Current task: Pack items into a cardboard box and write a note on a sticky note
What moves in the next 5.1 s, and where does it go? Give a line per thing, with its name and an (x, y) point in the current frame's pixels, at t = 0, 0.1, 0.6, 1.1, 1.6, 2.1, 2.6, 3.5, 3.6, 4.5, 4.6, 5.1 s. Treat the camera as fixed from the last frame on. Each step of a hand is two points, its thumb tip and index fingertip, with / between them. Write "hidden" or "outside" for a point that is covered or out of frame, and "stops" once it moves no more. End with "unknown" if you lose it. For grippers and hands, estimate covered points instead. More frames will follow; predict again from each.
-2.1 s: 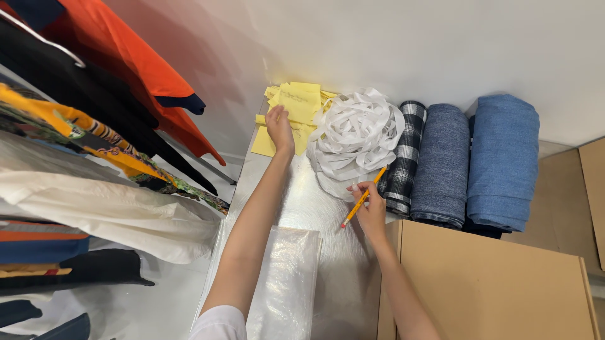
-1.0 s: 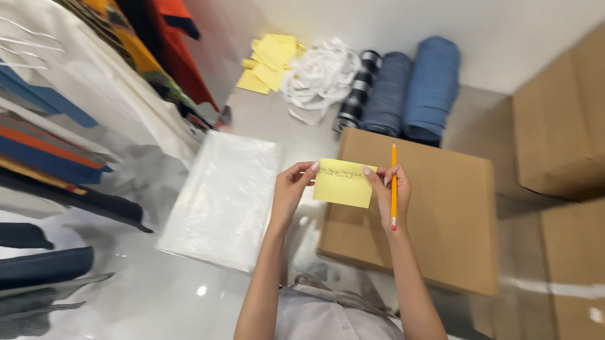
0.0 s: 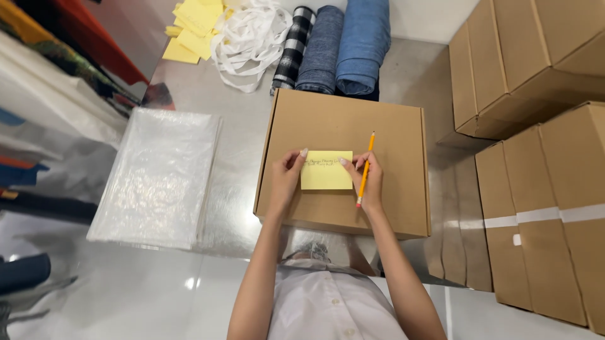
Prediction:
orange pencil with pink eraser: (366, 170) (362, 170) (358, 171) (355, 160) (336, 128) (366, 144) (365, 171) (374, 175) (377, 177) (378, 180) (378, 178) (374, 176)
left hand: (310, 151)/(311, 153) (306, 151)/(306, 148) (303, 153)/(300, 142) (295, 154)/(297, 145) (310, 168)/(308, 150) (317, 178)/(309, 152) (310, 158)/(303, 136) (328, 174)/(329, 164) (328, 174)/(331, 168) (330, 170)/(330, 164) (330, 170)/(330, 164) (325, 164)/(323, 158)
right hand: (344, 160)/(361, 167) (340, 160)/(356, 168) (339, 160)/(353, 167) (337, 152)/(350, 157) (344, 111)/(311, 110) (353, 124)/(339, 121) (342, 157)/(361, 158) (338, 164)/(365, 156) (343, 161)/(369, 159) (346, 151)/(371, 159) (347, 147)/(373, 156) (343, 143)/(368, 154)

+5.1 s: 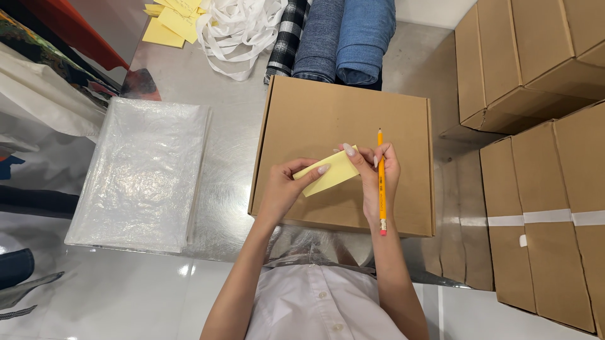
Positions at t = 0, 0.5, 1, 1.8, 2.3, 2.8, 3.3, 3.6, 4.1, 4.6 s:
yellow sticky note: (329, 172) (337, 165) (338, 170) (322, 178) (317, 183) (312, 182) (313, 180) (309, 177) stops
orange pencil with pink eraser: (382, 182) (390, 184) (382, 184) (364, 180) (345, 175) (337, 174) (342, 174) (346, 175) (354, 173) (349, 175)
left hand: (328, 169)/(325, 161) (324, 168)/(318, 156) (320, 164)/(318, 156) (308, 174)/(307, 167) (299, 175)/(302, 162) (304, 168)/(303, 165) (305, 167)/(304, 165) (298, 164)/(298, 167) (300, 165)/(299, 166) (308, 167)/(308, 166)
right hand: (348, 145)/(375, 157) (359, 146)/(383, 160) (353, 153)/(377, 164) (330, 162)/(361, 161) (314, 171)/(338, 163) (308, 169)/(330, 163) (314, 167)/(335, 164) (319, 165)/(340, 165) (327, 162)/(348, 163) (320, 171)/(344, 165)

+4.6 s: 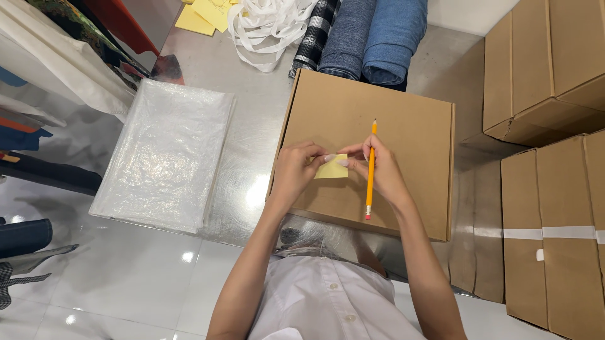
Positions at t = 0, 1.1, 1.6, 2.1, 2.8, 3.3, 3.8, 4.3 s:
yellow sticky note: (328, 166) (345, 154) (340, 152) (345, 154) stops
orange pencil with pink eraser: (371, 169) (387, 158) (371, 139) (385, 145) (375, 144) (371, 144) stops
left hand: (329, 157)/(330, 157) (326, 159)/(323, 141) (331, 159)/(316, 142) (331, 160)/(315, 150) stops
right hand: (342, 162)/(366, 158) (365, 146)/(383, 148) (357, 117)/(334, 114) (330, 138)/(339, 146) (331, 142)/(338, 153) stops

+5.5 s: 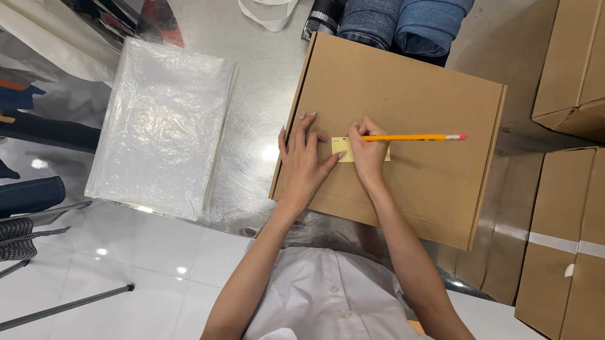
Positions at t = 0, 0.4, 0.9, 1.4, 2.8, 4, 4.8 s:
left hand: (342, 154)/(323, 143) (341, 155)/(323, 143) (343, 154)/(325, 143) (344, 155)/(331, 137) (347, 155)/(331, 158) (346, 155)/(326, 151) (346, 154)/(325, 150)

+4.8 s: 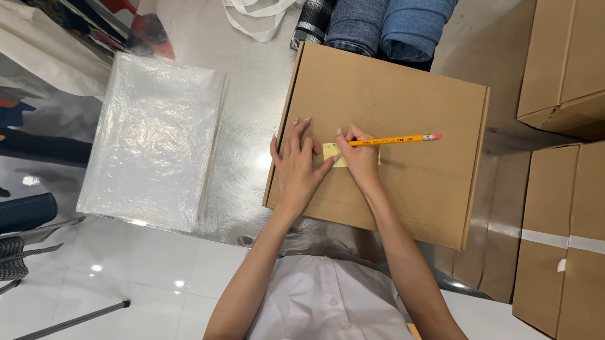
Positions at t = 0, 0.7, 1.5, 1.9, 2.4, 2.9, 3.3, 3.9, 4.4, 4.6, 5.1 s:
orange pencil with pink eraser: (389, 141) (389, 137) (406, 141) (400, 135) (395, 135) (395, 135) (394, 136) (397, 139) (410, 131) stops
left hand: (337, 159)/(316, 155) (336, 157)/(315, 155) (335, 158)/(315, 155) (336, 157)/(316, 143) stops
right hand: (340, 132)/(348, 146) (342, 134)/(349, 147) (357, 131)/(363, 144) (350, 131)/(359, 144) (347, 128)/(354, 141) (348, 132)/(356, 143) (351, 130)/(358, 143) (353, 132)/(360, 145) (360, 132)/(366, 143) stops

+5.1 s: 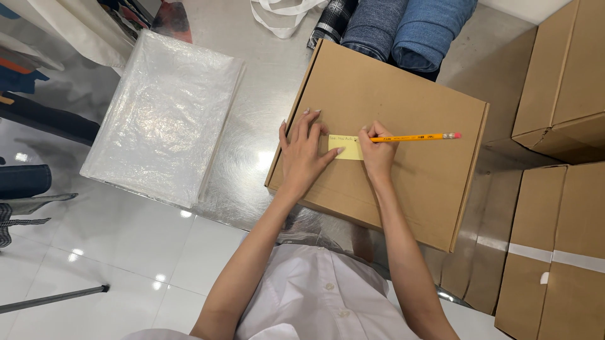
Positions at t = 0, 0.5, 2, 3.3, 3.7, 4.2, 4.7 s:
orange pencil with pink eraser: (411, 138) (410, 141) (386, 138) (388, 138) (389, 137) (411, 145) (410, 141)
right hand: (365, 130)/(370, 143) (369, 130)/(372, 143) (341, 132)/(346, 144) (346, 132)/(350, 144) (346, 135)/(351, 146) (359, 126)/(369, 137) (356, 125)/(368, 137)

